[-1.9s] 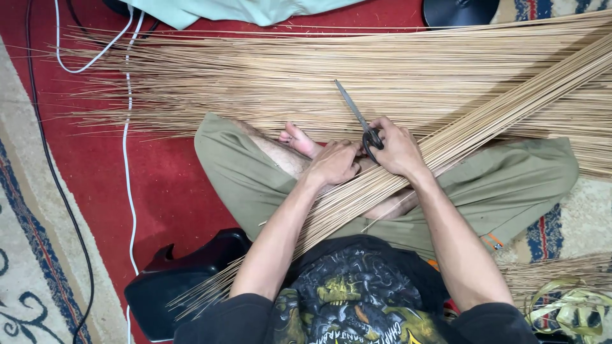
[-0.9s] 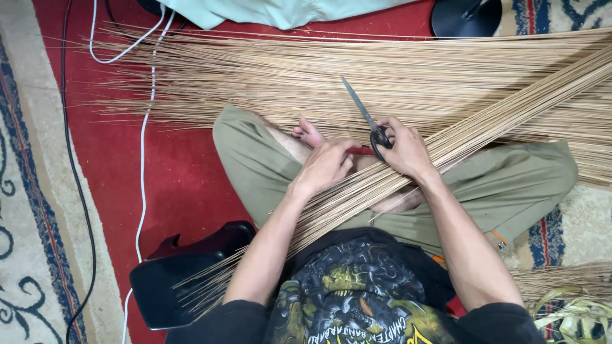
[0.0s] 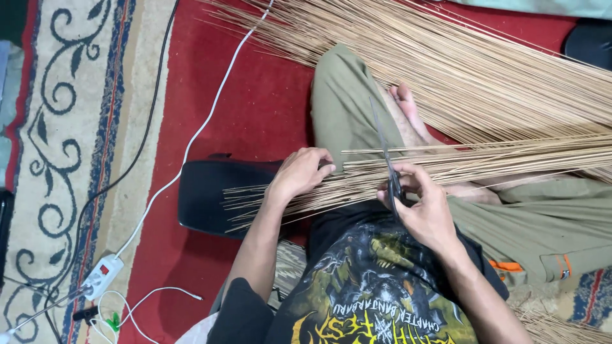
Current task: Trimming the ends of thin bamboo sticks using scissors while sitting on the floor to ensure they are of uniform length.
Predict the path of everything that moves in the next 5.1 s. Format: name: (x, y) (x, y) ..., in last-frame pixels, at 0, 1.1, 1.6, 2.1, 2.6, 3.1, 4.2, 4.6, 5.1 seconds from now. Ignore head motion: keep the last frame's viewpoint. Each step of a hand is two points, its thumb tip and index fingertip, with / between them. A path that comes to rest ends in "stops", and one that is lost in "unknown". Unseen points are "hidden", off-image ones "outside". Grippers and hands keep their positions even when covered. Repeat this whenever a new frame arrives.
black-handled scissors: (390, 167) (358, 210) (356, 208) stops
small bundle of thin bamboo sticks: (469, 162) (454, 168) (455, 167) (456, 166) (453, 165) (452, 166) stops
left hand: (329, 168)/(331, 163) (338, 173)/(342, 174) (337, 172)/(341, 173) (338, 172)/(341, 172) (338, 172)/(341, 173) (339, 173)/(342, 173) (339, 176)/(342, 177) stops
right hand: (380, 196)/(389, 166) (363, 229)/(357, 229) (355, 220)/(351, 222) (354, 221)/(352, 223) (354, 222)/(352, 224) (354, 222)/(352, 222) (352, 215)/(351, 216) (353, 216)/(352, 216) (348, 220)/(350, 218)

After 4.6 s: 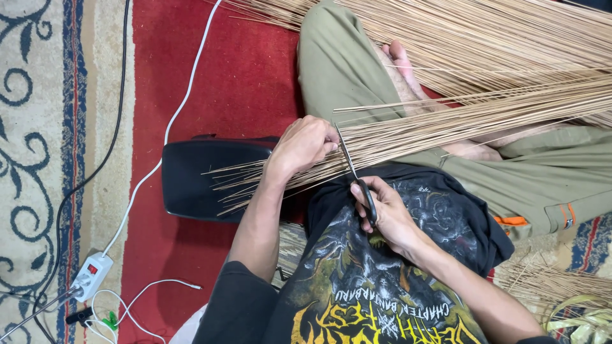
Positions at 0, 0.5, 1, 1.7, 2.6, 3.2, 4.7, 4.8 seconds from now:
black-handled scissors: (354, 174) (350, 177) (356, 163) (363, 114) (448, 79) (520, 26) (508, 65) (507, 66)
small bundle of thin bamboo sticks: (451, 124) (449, 127) (448, 125) (449, 122) (490, 98) (521, 95) (521, 113) (520, 115)
left hand: (333, 147)/(335, 149) (330, 148)/(333, 149) (322, 137)/(327, 137) (346, 152)/(353, 149) (356, 111)/(364, 106) (422, 41)/(432, 38) (418, 94)/(418, 97) (413, 100)/(412, 101)
right hand: (352, 187)/(351, 188) (347, 192)/(348, 189) (347, 188)/(353, 173) (356, 153)/(370, 120) (445, 120)/(453, 77) (518, 59)/(530, 21) (509, 89)/(517, 64) (509, 91)/(517, 65)

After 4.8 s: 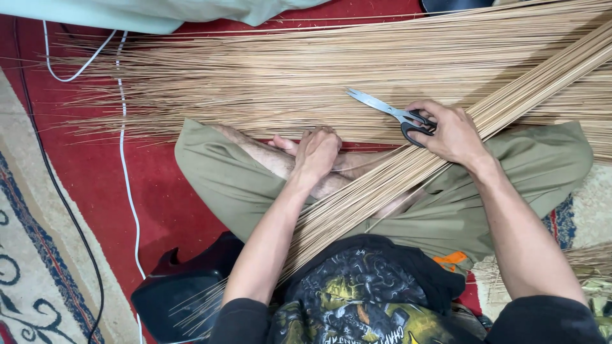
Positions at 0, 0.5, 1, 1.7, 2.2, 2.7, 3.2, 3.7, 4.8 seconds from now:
black-handled scissors: (396, 113) (393, 115) (388, 110) (390, 110) (343, 125) (329, 135) (317, 151) (290, 235) (285, 298)
small bundle of thin bamboo sticks: (426, 158) (423, 162) (420, 159) (417, 158) (387, 168) (392, 157) (389, 158) (365, 193) (341, 222)
left hand: (335, 152)/(335, 152) (336, 157)/(339, 152) (350, 151)/(351, 158) (343, 159)/(342, 152) (299, 195)/(306, 189) (309, 190)/(310, 188) (304, 190)/(308, 186) (250, 247)/(253, 233) (260, 253)/(264, 254)
right hand: (407, 137)/(405, 108) (408, 139)/(406, 110) (404, 136)/(402, 109) (398, 134)/(398, 105) (356, 149)/(354, 115) (328, 162)/(333, 131) (322, 179)/(324, 148) (296, 258)/(292, 230) (297, 322)/(292, 306)

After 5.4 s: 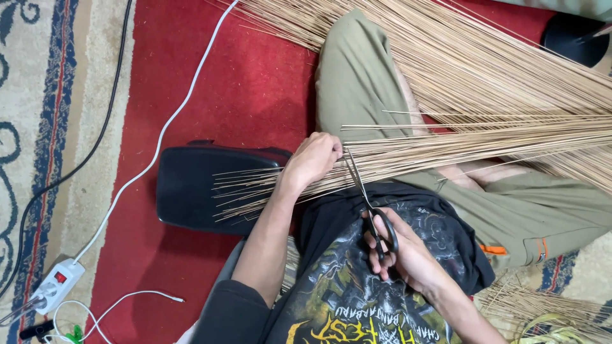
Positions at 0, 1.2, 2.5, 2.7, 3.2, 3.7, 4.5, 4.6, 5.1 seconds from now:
black-handled scissors: (366, 198) (360, 190) (362, 191) (361, 193) (362, 192) (364, 193) (370, 145) (371, 146) (377, 150)
small bundle of thin bamboo sticks: (457, 148) (461, 148) (473, 148) (477, 149) (480, 148) (476, 148) (471, 152) stops
left hand: (332, 150)/(339, 159) (335, 154)/(339, 158) (339, 154)/(336, 159) (337, 154)/(335, 160) (336, 155)/(338, 155) (328, 153)/(332, 155) (350, 172)/(351, 173) (356, 179)/(358, 180) (346, 171)/(343, 172)
right hand: (376, 219)/(364, 217) (362, 203)/(355, 204) (363, 208)/(362, 211) (361, 209)/(361, 211) (364, 208)/(362, 209) (361, 215)/(363, 202) (371, 175)/(378, 149) (371, 175)/(380, 150) (376, 178)/(383, 152)

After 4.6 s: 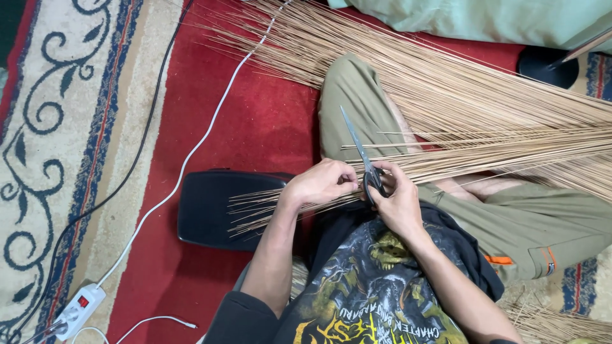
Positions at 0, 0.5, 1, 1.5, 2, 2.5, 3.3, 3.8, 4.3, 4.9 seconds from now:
black-handled scissors: (366, 161) (372, 163) (389, 161) (418, 155) (494, 160) (553, 179) (524, 166) (480, 143) (484, 149) (412, 158)
small bundle of thin bamboo sticks: (453, 161) (454, 162) (454, 160) (470, 153) (508, 149) (527, 142) (483, 142) (484, 130) (488, 127) (456, 128)
left hand: (354, 188)/(356, 190) (345, 182)/(343, 184) (342, 176)/(341, 177) (370, 173)/(371, 174) (443, 175)/(440, 175) (472, 174)/(472, 139) (443, 157)/(437, 148) (438, 145)/(434, 137) (433, 148)/(435, 125) (353, 139)/(350, 124)
right hand: (368, 186)/(375, 164) (373, 188)/(378, 165) (386, 183)/(395, 159) (416, 179)/(425, 154) (490, 184)/(503, 157) (543, 202)/(558, 179) (517, 188)/(531, 164) (476, 164)/(489, 144) (478, 169)/(492, 148) (411, 178)/(410, 159)

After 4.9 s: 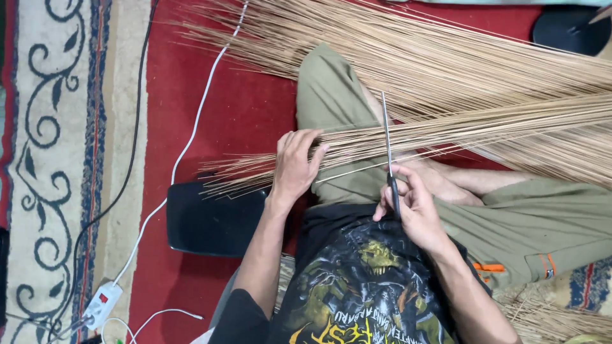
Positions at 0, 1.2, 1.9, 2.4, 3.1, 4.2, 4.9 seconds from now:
black-handled scissors: (390, 167) (335, 193) stops
small bundle of thin bamboo sticks: (440, 131) (419, 135) (423, 134) stops
left hand: (327, 147)/(323, 130) (302, 165)/(294, 126) (311, 150)/(314, 140) (308, 148)/(309, 140) (312, 150)/(316, 148) stops
right hand: (388, 190)/(388, 168) (338, 210)/(335, 200) (337, 216)/(334, 205) (337, 216)/(335, 206) (337, 214)/(334, 206) (338, 218)/(335, 208) (338, 210)/(333, 203)

